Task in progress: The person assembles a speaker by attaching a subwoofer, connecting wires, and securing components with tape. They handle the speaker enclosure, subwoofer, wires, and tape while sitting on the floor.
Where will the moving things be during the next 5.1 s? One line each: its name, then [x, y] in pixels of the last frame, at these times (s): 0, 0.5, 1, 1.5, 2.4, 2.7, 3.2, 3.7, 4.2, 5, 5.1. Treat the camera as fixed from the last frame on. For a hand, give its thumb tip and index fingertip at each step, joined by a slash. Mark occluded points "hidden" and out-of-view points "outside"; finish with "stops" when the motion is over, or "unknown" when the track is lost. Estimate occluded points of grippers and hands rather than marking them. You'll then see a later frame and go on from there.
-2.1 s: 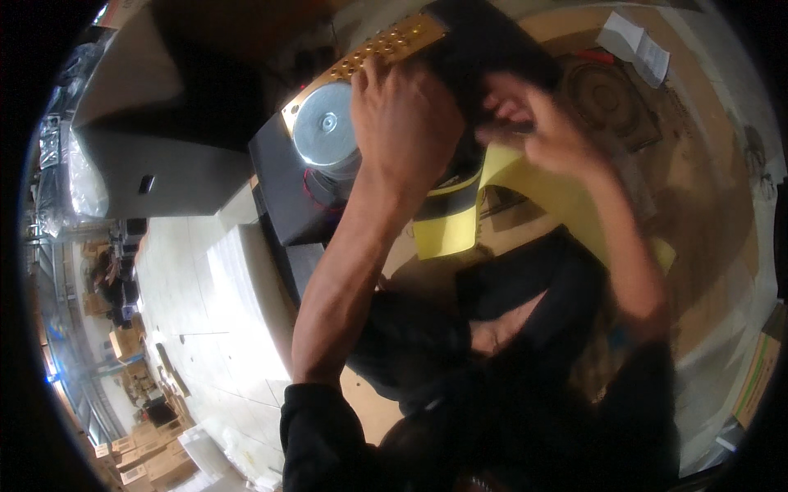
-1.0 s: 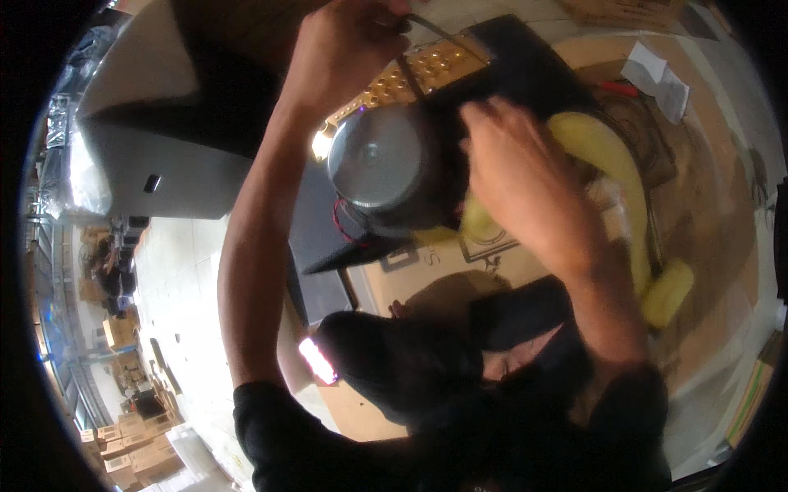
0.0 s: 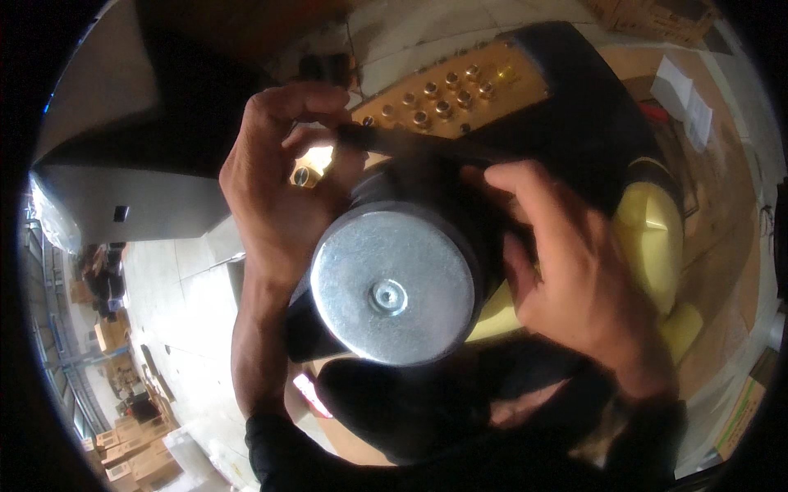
long yellow backing sheet with black foam tape: [648, 234] [648, 234] [648, 234] [648, 234] [648, 234] [648, 234] [648, 234] [605, 353] [360, 401] [406, 376] [406, 376]
black foam tape strip: [425, 144] [417, 174] [413, 161] [405, 164] [409, 180] [403, 181] [438, 171] [480, 146] [395, 220] [360, 195] [360, 194]
left hand: [354, 140]/[340, 97] [350, 161]/[341, 128] [355, 168]/[356, 136] [358, 180]/[352, 143] [360, 197]/[345, 175] [362, 200]/[354, 170] [366, 206]/[366, 171] [369, 187]/[370, 161] [360, 193]/[373, 166] [305, 198]/[332, 211] [309, 198]/[334, 213]
right hand: [504, 240]/[482, 174] [505, 258]/[475, 185] [522, 243]/[467, 180] [512, 234]/[453, 174] [526, 220]/[451, 178] [501, 257]/[449, 178] [517, 147]/[446, 99] [622, 195]/[553, 87] [352, 439]/[344, 383] [439, 158]/[428, 138] [421, 163]/[415, 139]

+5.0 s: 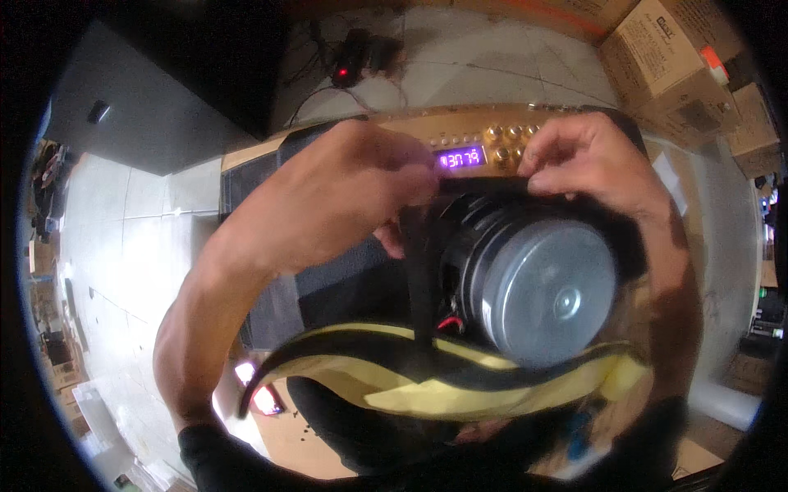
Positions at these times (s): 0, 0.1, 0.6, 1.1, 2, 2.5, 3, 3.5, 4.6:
round speaker driver with silver magnet: [536, 283] [536, 283] [536, 283] [536, 283] [536, 283] [536, 283] [536, 283] [536, 283] [513, 286]
long yellow backing sheet with black foam tape: [449, 379] [449, 379] [449, 379] [449, 379] [449, 379] [449, 379] [449, 379] [479, 432] [516, 436]
black foam tape strip: [443, 191] [444, 190] [440, 209] [442, 211] [455, 230] [449, 224] [418, 253] [432, 231] hidden
left hand: [435, 173]/[430, 198] [436, 176]/[429, 200] [416, 212]/[422, 204] [421, 220]/[422, 225] [437, 241]/[420, 225] [441, 241]/[427, 232] [447, 218]/[439, 234] [395, 453]/[380, 430] [391, 436]/[384, 425]
right hand: [538, 187]/[527, 165] [526, 185]/[518, 161] [506, 188]/[503, 168] [493, 190]/[494, 175] [474, 206]/[481, 186] [463, 215]/[466, 195] [462, 213]/[461, 180] [453, 211]/[455, 177] [485, 279]/[539, 155]

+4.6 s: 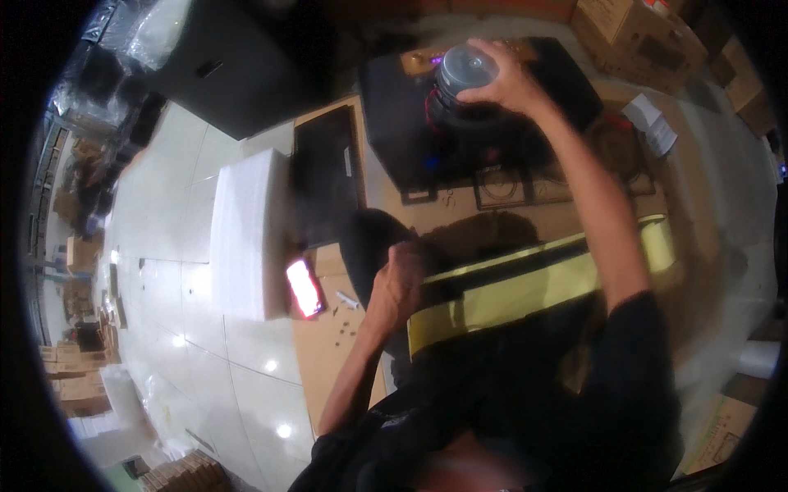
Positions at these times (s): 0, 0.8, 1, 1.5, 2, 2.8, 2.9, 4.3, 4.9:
round speaker driver with silver magnet: [465, 84] [451, 191] [442, 186] [457, 197] [441, 212] [435, 193] [434, 191] [429, 160] [429, 160]
long yellow backing sheet with black foam tape: [536, 280] [530, 261] [530, 261] [530, 261] [530, 261] [530, 261] [530, 261] [543, 272] [575, 276]
left hand: [419, 269]/[412, 247] [414, 187]/[419, 195] [404, 182]/[420, 190] [423, 187]/[425, 188] [404, 198]/[405, 196] [397, 192]/[395, 189] [397, 190]/[395, 187] [425, 290]/[408, 253] [492, 225]/[493, 208]
right hand: [460, 100]/[468, 42] [454, 174]/[460, 176] [448, 170]/[453, 174] [472, 189]/[458, 183] [469, 182]/[445, 185] [477, 178]/[448, 192] [477, 177]/[449, 191] [466, 283]/[466, 253] [571, 265]/[574, 254]

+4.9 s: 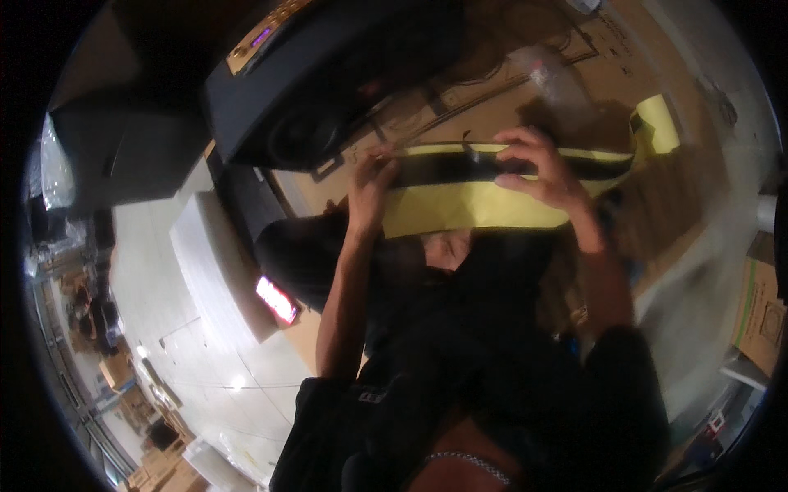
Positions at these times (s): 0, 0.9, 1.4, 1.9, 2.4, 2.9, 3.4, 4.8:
round speaker driver with silver magnet: [428, 43] [428, 43] [428, 43] [428, 43] [428, 43] [423, 51] [435, 58] outside
long yellow backing sheet with black foam tape: [511, 187] [563, 167] [614, 152] [639, 98] stops
black foam tape strip: [473, 154] [551, 153] [538, 126] [527, 104] [516, 86] [481, 55] [521, 78] outside
left hand: [393, 167]/[389, 148] [498, 138]/[487, 124] [579, 154]/[566, 149] [581, 148]/[563, 140] [381, 84]/[375, 85] [397, 95]/[394, 87] [401, 107]/[398, 97] outside
right hand: [502, 175]/[504, 159] [550, 129]/[535, 116] [688, 201]/[661, 174] unknown

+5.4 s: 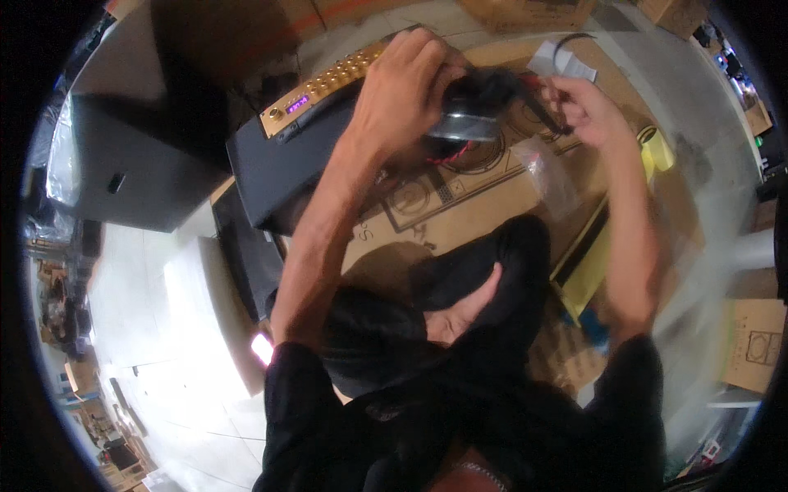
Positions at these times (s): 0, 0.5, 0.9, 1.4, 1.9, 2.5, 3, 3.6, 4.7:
round speaker driver with silver magnet: [468, 105] [452, 95] [428, 82] [425, 83] [431, 79] stops
black foam tape strip: [548, 92] [593, 100] [485, 133] [506, 136] [548, 178] [492, 188] [461, 184] [462, 199] [457, 199]
left hand: [451, 74]/[448, 66] [432, 56]/[431, 46] [394, 29]/[387, 23] [400, 56]/[398, 54] [404, 103]/[401, 105] [426, 138]/[417, 134] [424, 133]/[422, 125] [380, 102]/[377, 103] [386, 93]/[374, 88]
right hand: [549, 76]/[549, 84] [565, 100]/[569, 96] [476, 63]/[475, 67] [475, 86]/[482, 94] [558, 126]/[558, 146] [479, 140]/[493, 157] [455, 138]/[462, 160] [432, 131]/[434, 157] [427, 134]/[435, 160]

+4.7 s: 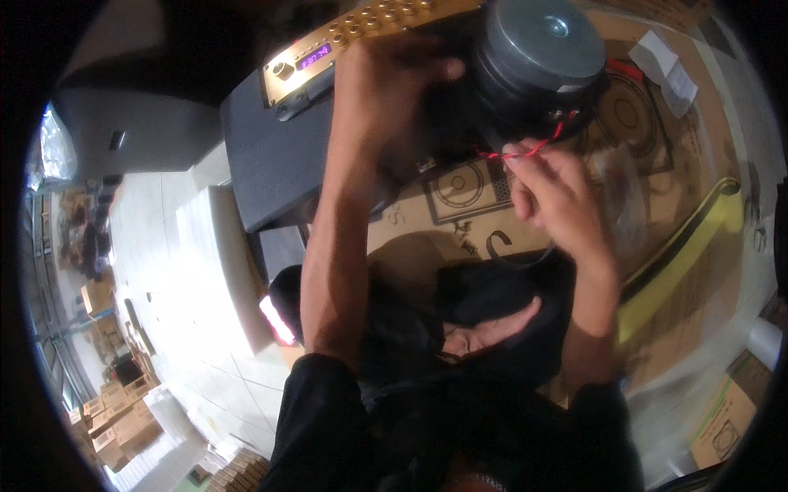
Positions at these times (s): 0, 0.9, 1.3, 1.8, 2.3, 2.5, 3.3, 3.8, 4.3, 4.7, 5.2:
black foam tape strip: [523, 256] [523, 227] [527, 223] [545, 218] [554, 222] [571, 244] [560, 133] [561, 131] [571, 128] [578, 122] [580, 123]
left hand: [453, 59]/[436, 45] [458, 84]/[459, 73] [459, 119]/[471, 110] [464, 130]/[483, 123] [478, 143]/[503, 134] [480, 143]/[496, 132] [502, 148]/[519, 139] [514, 151]/[532, 142] [524, 151]/[543, 142] [528, 146]/[560, 134] [529, 150]/[564, 131]
right hand: [508, 147]/[508, 185] [517, 138]/[527, 174] [518, 141]/[532, 172] [525, 137]/[545, 152] [528, 143]/[538, 150] [544, 166]/[543, 155] [570, 133]/[571, 116] [583, 135]/[588, 118] [591, 127]/[599, 114] [595, 113]/[604, 94] [595, 109]/[603, 80]

